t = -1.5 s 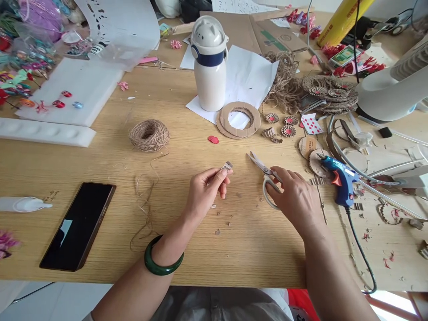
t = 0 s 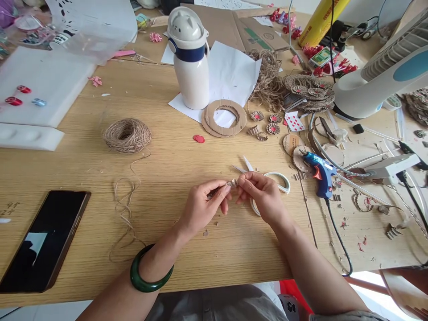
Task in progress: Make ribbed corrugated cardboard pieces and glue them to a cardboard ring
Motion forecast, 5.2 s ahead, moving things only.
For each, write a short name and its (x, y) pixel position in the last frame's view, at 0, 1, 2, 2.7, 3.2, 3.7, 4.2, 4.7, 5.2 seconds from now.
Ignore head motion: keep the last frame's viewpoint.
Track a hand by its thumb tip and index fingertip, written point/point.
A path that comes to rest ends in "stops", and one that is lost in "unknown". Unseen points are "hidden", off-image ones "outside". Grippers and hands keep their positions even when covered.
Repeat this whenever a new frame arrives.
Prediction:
narrow corrugated cardboard strip: (226, 186) (229, 186) (213, 199) (229, 187) (219, 196) (226, 193) (221, 195) (222, 194) (225, 183)
left hand: (232, 186)/(232, 196) (232, 186)/(234, 190) (225, 176)/(228, 184) (232, 187)/(235, 180) (229, 182)/(231, 184) (234, 186)/(233, 189) (232, 184)/(231, 188) (229, 183)/(232, 186) (221, 180)/(223, 174)
right hand: (237, 177)/(238, 186) (238, 179)/(237, 184) (242, 178)/(236, 177) (236, 178)/(239, 187) (234, 185)/(232, 184) (236, 185)/(234, 191) (233, 187)/(231, 190) (239, 179)/(237, 181) (237, 179)/(238, 186)

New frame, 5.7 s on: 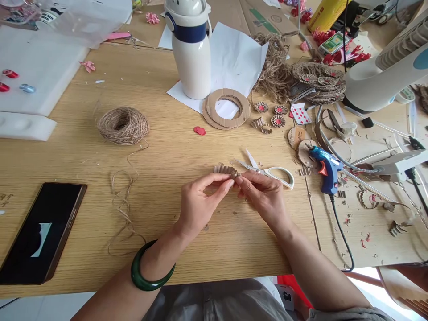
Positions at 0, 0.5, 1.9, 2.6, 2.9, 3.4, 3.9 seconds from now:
narrow corrugated cardboard strip: (227, 169) (223, 166) (222, 169) (218, 168) (226, 179) (223, 170) (227, 168)
left hand: (233, 182)/(233, 178) (226, 179)/(226, 182) (227, 182)/(229, 185) (231, 178)/(230, 183) (229, 179)/(227, 184) (226, 174)/(226, 179) (223, 178)/(228, 174)
right hand: (235, 178)/(232, 184) (233, 179)/(231, 187) (230, 184)/(233, 185) (233, 182)/(233, 183) (233, 181)/(235, 186) (238, 174)/(238, 178) (245, 167)/(245, 174)

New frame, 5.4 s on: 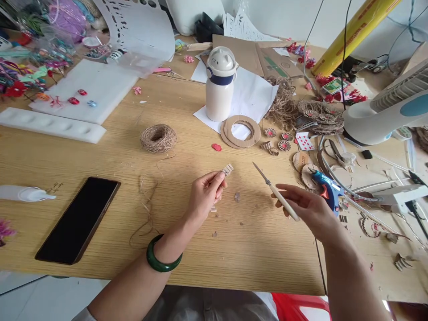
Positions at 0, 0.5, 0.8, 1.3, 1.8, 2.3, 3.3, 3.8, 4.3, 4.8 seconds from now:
white-handled scissors: (273, 188) (257, 204) (258, 203) (256, 202) (264, 190) (263, 186) stops
narrow corrugated cardboard strip: (223, 177) (223, 182) (227, 183) (230, 184) (232, 183) (237, 185) (247, 197) (249, 200) stops
left hand: (227, 173)/(226, 185) (228, 173)/(230, 179) (232, 176)/(229, 190) (233, 180)/(233, 190) (235, 181)/(235, 190) (239, 186)/(237, 197) (248, 200)/(247, 210) (249, 203)/(249, 212) (247, 204)/(251, 208) (247, 204)/(254, 204)
right hand: (279, 199)/(275, 188) (281, 213)/(248, 211) (279, 211)/(248, 211) (275, 210)/(247, 208) (277, 198)/(256, 193) (269, 195)/(268, 186) (258, 199)/(257, 201) (261, 197)/(259, 201) (252, 201)/(252, 200) (254, 202)/(254, 206)

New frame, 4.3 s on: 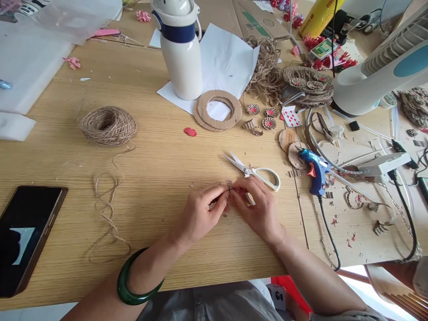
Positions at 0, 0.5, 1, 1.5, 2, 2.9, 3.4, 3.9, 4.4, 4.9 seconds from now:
narrow corrugated cardboard strip: (227, 188) (229, 190) (221, 202) (226, 193) (225, 170) (228, 169) (237, 174) (231, 178) (226, 172) (227, 171)
left hand: (228, 193)/(233, 197) (227, 194)/(236, 193) (232, 191)/(235, 199) (229, 193)/(230, 205) (228, 193)/(234, 187) (225, 190)/(231, 186) (229, 194)/(232, 193) (221, 192)/(225, 196) (223, 190)/(230, 187) (226, 190)/(229, 194)
right hand: (234, 189)/(233, 188) (235, 191)/(235, 195) (237, 193)/(234, 196) (231, 193)/(233, 194) (233, 190)/(232, 191) (234, 188)/(231, 187) (233, 193)/(229, 192) (226, 196)/(226, 196) (234, 187)/(233, 189) (233, 191)/(234, 188)

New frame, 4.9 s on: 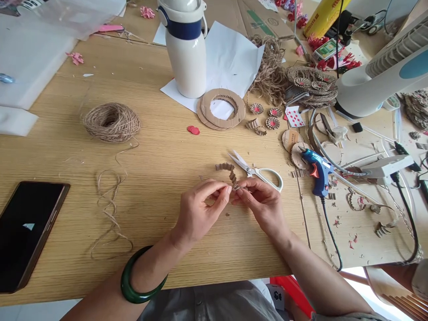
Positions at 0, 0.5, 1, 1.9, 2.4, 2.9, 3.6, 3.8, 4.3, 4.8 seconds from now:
white-handled scissors: (251, 171) (251, 171) (251, 171) (251, 171) (252, 172) (250, 186) (250, 197) (250, 197) (251, 198) (252, 189)
narrow corrugated cardboard strip: (231, 170) (230, 168) (214, 180) (229, 187) (215, 184) (210, 179) (212, 178) (213, 179) (212, 179) (211, 184)
left hand: (230, 190)/(233, 193) (232, 190)/(232, 192) (226, 192)/(226, 196) (231, 187)/(231, 189) (220, 176)/(221, 182) (216, 172)/(218, 177) (215, 171)/(217, 178) (218, 173)/(219, 179) stops
right hand: (237, 190)/(237, 188) (236, 193)/(232, 193) (235, 190)/(234, 194) (252, 178)/(248, 176) (260, 186)/(260, 171) (278, 202)/(238, 194) (273, 209)/(241, 206) (275, 206)/(241, 207) (276, 209)/(241, 206) (273, 196)/(241, 197)

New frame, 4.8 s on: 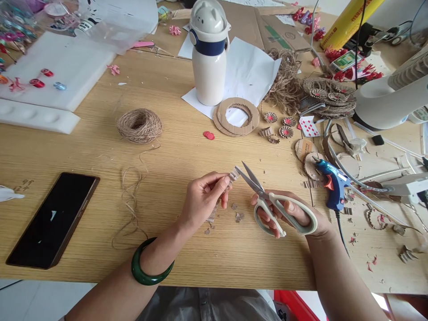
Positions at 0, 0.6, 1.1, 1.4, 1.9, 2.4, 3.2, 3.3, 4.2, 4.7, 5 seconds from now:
white-handled scissors: (264, 196) (263, 204) (261, 200) (269, 185) (261, 187) stops
narrow corrugated cardboard strip: (224, 188) (221, 193) (219, 196) (221, 196) (227, 197) (239, 202) (246, 202) (247, 202) (245, 196) stops
left hand: (229, 177)/(233, 185) (229, 175)/(233, 182) (229, 175)/(232, 183) (230, 178)/(233, 185) (235, 180)/(237, 191) (246, 195)/(248, 200) (244, 203)/(248, 211) (245, 203)/(249, 210) (247, 198)/(249, 204) stops
right hand: (286, 205)/(253, 203) (286, 217)/(252, 212) (284, 209)/(251, 210) (278, 192)/(260, 191) (267, 188)/(267, 183) (249, 198)/(247, 195) (253, 199)/(248, 204) (256, 196)/(251, 200) (252, 199)/(251, 198) (252, 198)/(251, 194) (253, 197)/(252, 199)

